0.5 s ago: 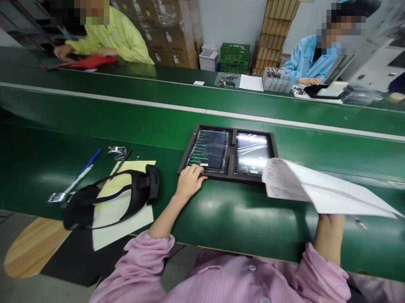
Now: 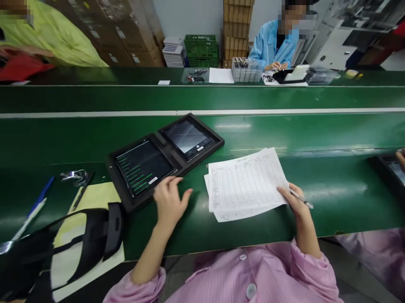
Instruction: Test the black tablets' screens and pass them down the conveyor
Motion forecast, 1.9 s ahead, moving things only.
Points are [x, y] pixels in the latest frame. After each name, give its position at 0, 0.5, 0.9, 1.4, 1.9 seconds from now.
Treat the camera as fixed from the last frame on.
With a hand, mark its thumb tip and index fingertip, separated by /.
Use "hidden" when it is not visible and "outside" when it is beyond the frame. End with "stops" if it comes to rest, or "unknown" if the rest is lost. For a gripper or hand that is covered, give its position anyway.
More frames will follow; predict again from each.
white printed paper forms: [247, 184] [251, 170] stops
silver-white pen: [299, 198] [262, 189] [254, 189] stops
left hand: [188, 187]/[181, 179] [232, 179]/[234, 167] [235, 186]/[235, 167] [236, 188]/[236, 167] unknown
right hand: [277, 186]/[277, 185] [248, 183]/[246, 189] [234, 190]/[245, 195] stops

